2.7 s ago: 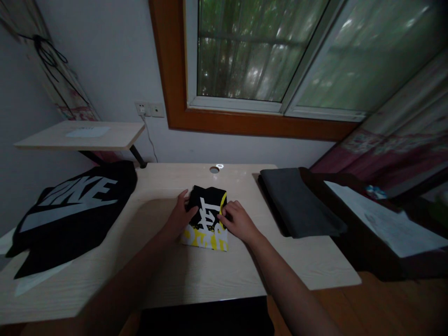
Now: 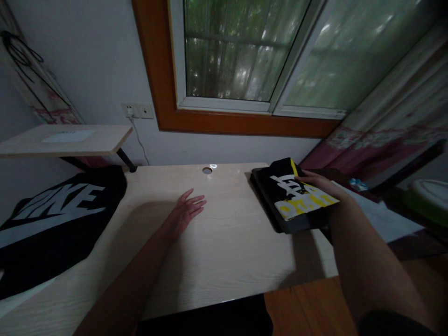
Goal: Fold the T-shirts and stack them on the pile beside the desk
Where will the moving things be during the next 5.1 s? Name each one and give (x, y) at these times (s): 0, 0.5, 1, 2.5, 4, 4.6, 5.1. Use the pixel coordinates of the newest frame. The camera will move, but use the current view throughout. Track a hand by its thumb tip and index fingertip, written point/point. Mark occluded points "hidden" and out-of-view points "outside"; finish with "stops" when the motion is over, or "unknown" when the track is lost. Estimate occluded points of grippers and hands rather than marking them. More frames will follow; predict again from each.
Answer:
left hand: (193, 203)/(192, 189) (193, 204)/(195, 192) (197, 204)/(200, 196) (199, 205)/(204, 201) stops

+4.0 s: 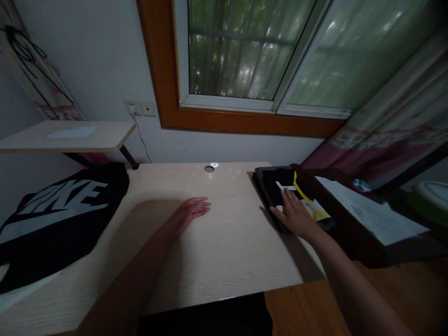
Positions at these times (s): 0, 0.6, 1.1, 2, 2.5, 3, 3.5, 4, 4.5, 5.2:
black Nike T-shirt: (61, 217) (61, 217) (61, 217) (61, 217) (62, 218) (83, 215) (167, 201) (191, 198) (197, 196) (196, 203)
left hand: (202, 205)/(207, 200) (202, 205)/(206, 199) (202, 204)/(206, 199) (143, 190)/(143, 184) (134, 198)/(132, 189) (146, 190)/(145, 180) (193, 215)/(203, 209) (183, 203)/(191, 190) (166, 195)/(167, 187) (208, 219)/(213, 218)
right hand: (275, 210)/(279, 191) (266, 177)/(273, 168) unknown

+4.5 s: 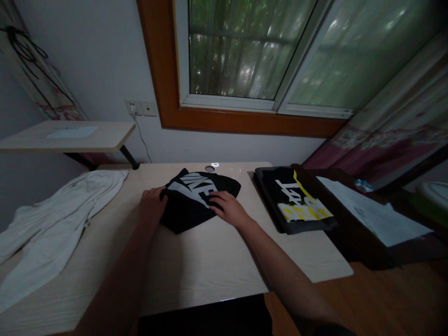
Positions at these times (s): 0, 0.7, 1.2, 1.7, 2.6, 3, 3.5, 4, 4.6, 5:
black Nike T-shirt: (197, 197) (196, 203) (206, 206) (215, 206) (185, 209) (187, 209) (200, 207) (199, 208) (199, 210) (199, 218)
left hand: (166, 195)/(167, 187) (209, 219)/(213, 218) (193, 206)/(197, 192) (185, 200)/(188, 197) (155, 190)/(160, 186) (178, 204)/(186, 200) (164, 200)/(175, 190) (158, 196)/(165, 189) (190, 210)/(196, 206) (183, 206)/(183, 198)
right hand: (212, 208)/(207, 201) (212, 209)/(206, 197) (243, 185)/(237, 181) (254, 180)/(241, 178) (215, 206)/(212, 197) (219, 204)/(212, 204) (258, 189)/(259, 188) (261, 186)/(251, 184) (225, 194)/(223, 192) (228, 194)/(234, 203)

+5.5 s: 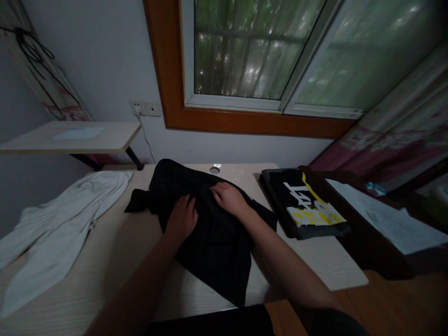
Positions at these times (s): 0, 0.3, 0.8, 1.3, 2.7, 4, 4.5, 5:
black Nike T-shirt: (208, 225) (208, 225) (203, 227) (210, 251) (204, 243) (206, 251) (207, 249) (213, 232)
left hand: (194, 210)/(195, 199) (195, 209)/(196, 198) (183, 204)/(178, 194) (170, 204)/(167, 208) (171, 211)/(171, 200) (195, 191)/(193, 191) (168, 179)/(170, 178) (172, 193)/(179, 192)
right hand: (214, 193)/(210, 191) (205, 184)/(196, 180) (231, 187)/(229, 180) (243, 201)/(249, 208) (229, 191)/(229, 181) (189, 229)/(185, 204) (202, 197)/(192, 200) (224, 170)/(208, 176)

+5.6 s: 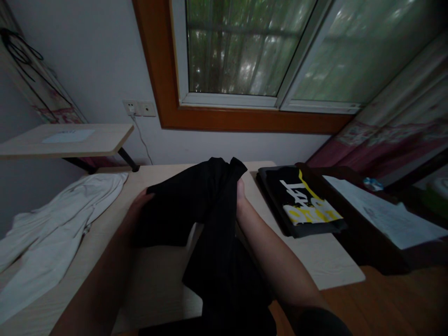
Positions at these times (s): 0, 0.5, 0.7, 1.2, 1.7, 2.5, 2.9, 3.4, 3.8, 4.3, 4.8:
black Nike T-shirt: (212, 224) (209, 223) (207, 223) (206, 212) (199, 199) (196, 193) (197, 197) (197, 230) (199, 231) (201, 236) (203, 248)
right hand: (228, 165)/(211, 170) (228, 178)/(223, 172) (216, 200)/(205, 197) (236, 213)/(224, 217) (256, 204)/(242, 203) (232, 198)/(228, 195) (244, 192)/(240, 191) (246, 198)/(235, 205) (230, 209)/(224, 203) (247, 241)/(235, 209) (231, 212)/(226, 208)

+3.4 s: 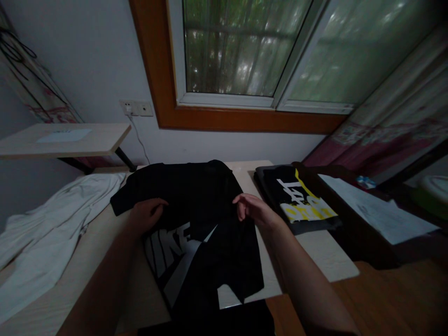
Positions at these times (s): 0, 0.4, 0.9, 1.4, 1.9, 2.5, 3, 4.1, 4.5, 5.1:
black Nike T-shirt: (196, 229) (197, 230) (199, 235) (202, 247) (199, 249) (197, 259) (187, 254) (196, 252) (194, 252) (191, 248)
left hand: (162, 207)/(167, 206) (171, 209)/(175, 203) (163, 212)/(171, 202) (184, 217)/(187, 209) (177, 236)/(185, 230) (174, 226)/(178, 211) (156, 220)/(161, 207) (170, 204)/(168, 191) (170, 205)/(167, 191) (173, 187)/(168, 178)
right hand: (244, 197)/(233, 204) (228, 207)/(223, 202) (245, 239)/(233, 207) (230, 211)/(224, 207) (222, 225)/(220, 224) (221, 227)/(213, 220) (254, 196)/(249, 194) (238, 198)/(238, 188) (209, 190)/(212, 180) (210, 183)/(214, 174)

